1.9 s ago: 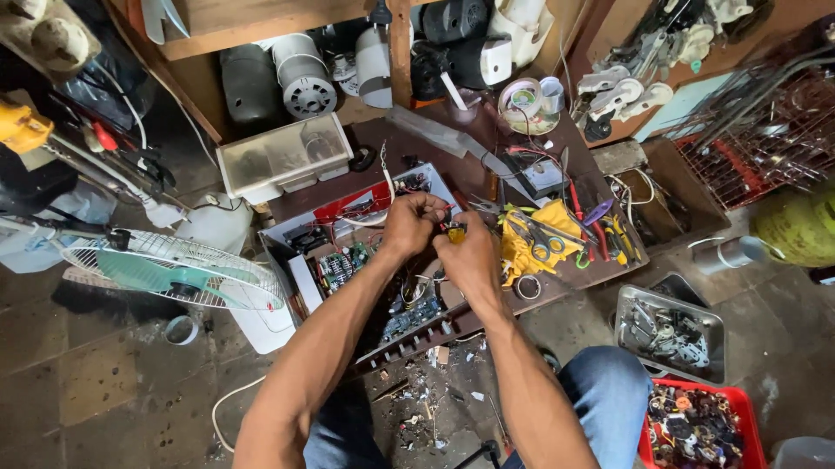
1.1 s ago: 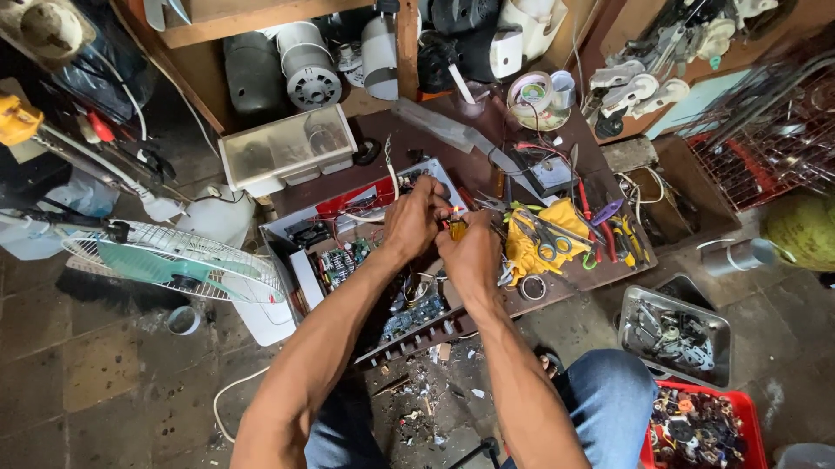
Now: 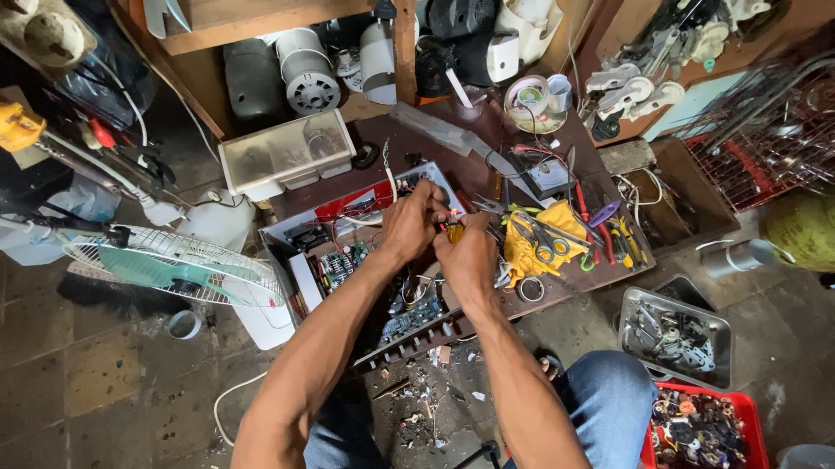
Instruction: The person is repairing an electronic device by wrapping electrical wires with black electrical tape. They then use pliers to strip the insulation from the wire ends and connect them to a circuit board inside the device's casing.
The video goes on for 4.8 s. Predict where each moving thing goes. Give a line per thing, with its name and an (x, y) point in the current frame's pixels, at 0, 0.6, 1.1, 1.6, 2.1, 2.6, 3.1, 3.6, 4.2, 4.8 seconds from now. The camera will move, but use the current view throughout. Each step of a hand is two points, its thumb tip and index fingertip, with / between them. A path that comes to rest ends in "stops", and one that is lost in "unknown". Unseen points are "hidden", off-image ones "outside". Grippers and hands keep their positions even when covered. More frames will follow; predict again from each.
yellow lighter: (455, 231) (454, 230) (456, 224) (453, 212) (445, 221) (527, 230) (532, 240) hidden hidden hidden
left hand: (444, 221)/(439, 203) (444, 221)/(439, 205) (441, 221)/(442, 210) (436, 220)/(443, 215) (435, 234)/(437, 223) (439, 220)/(444, 215) (442, 215)/(443, 208) (440, 212)/(439, 203) (438, 211)/(437, 198) (442, 211)/(431, 197)
right hand: (433, 243)/(457, 228) (434, 241)/(456, 228) (439, 238)/(457, 223) (454, 223)/(458, 216) (452, 225)/(457, 220) (521, 258)/(521, 248) (523, 261)/(528, 235) (432, 270)/(430, 272) (456, 234)/(462, 234) (458, 233)/(465, 234)

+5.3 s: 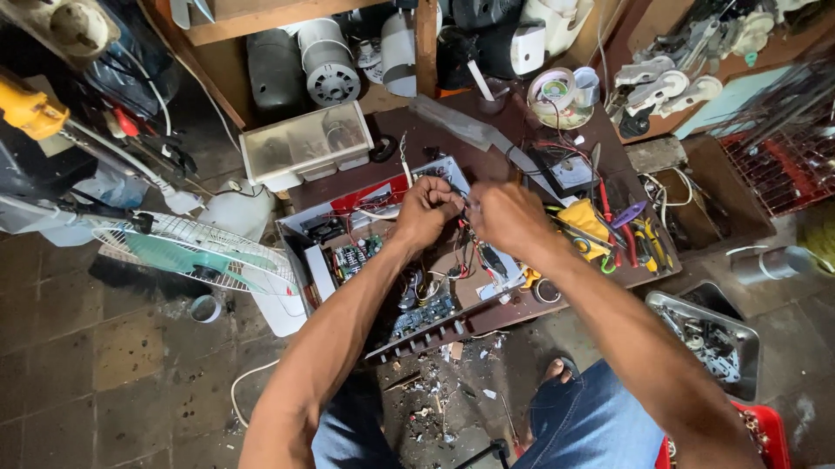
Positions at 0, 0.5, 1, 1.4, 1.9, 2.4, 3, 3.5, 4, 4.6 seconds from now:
yellow lighter: hidden (476, 164) (473, 170) (471, 174) (469, 179) (469, 178) (469, 176) (472, 174) (475, 171) hidden
right hand: (474, 226)/(473, 223) (474, 197)/(466, 205) (472, 210)/(488, 212) (471, 201)/(482, 212) (484, 209)/(472, 211) (459, 210)/(473, 220) (478, 206)/(469, 205) (470, 204)/(478, 212) (479, 201)/(469, 204) (473, 217)/(458, 203)

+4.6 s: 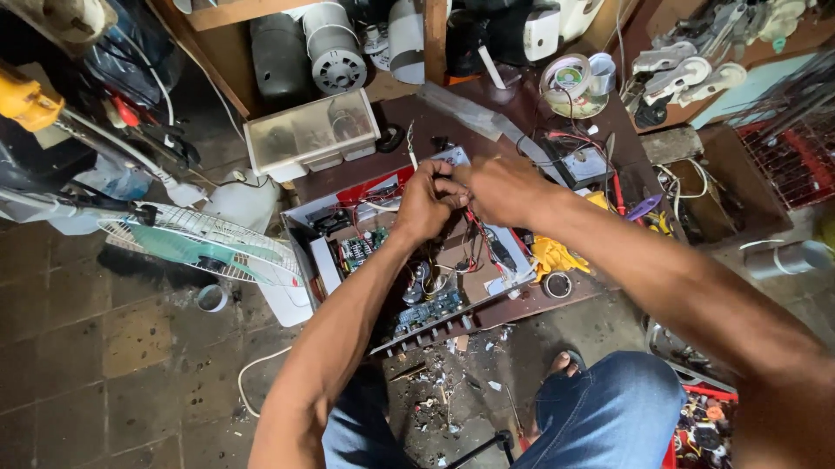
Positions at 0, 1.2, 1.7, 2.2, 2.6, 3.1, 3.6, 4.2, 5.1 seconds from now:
thin dark wire: hidden hidden hidden hidden hidden (463, 227) (454, 218) (457, 211) (462, 240)
left hand: (472, 202)/(458, 173) (468, 199)/(457, 173) (455, 190)/(451, 164) (463, 250)/(456, 246) (475, 237)/(465, 235) (466, 227)/(463, 229) (457, 223)/(452, 210) (459, 210)/(461, 200) (468, 255)/(457, 252)
right hand: (482, 209)/(466, 195) (486, 192)/(479, 197) (476, 196)/(481, 199) (508, 211)/(508, 202) (535, 214)/(532, 207) (548, 220)/(544, 213) (570, 221)/(566, 215) (571, 233)/(567, 228) (572, 238)/(568, 235)

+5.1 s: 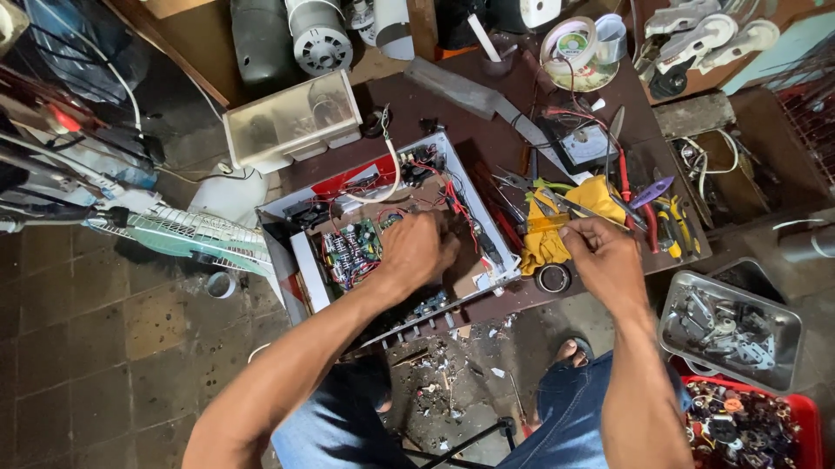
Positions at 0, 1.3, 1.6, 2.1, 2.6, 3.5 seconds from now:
thin dark wire: (447, 234) (475, 253) (500, 252) (485, 252) stops
left hand: (453, 251)/(444, 247) (462, 252)/(469, 245) (490, 253)/(493, 243) (484, 246)/(479, 229) (476, 245)/(476, 227) (483, 256)/(478, 228)
right hand: (565, 233)/(561, 228) (531, 246)/(518, 246) (518, 251)/(509, 254) (494, 251)/(492, 247) (491, 248)/(488, 245) (486, 260)/(486, 256)

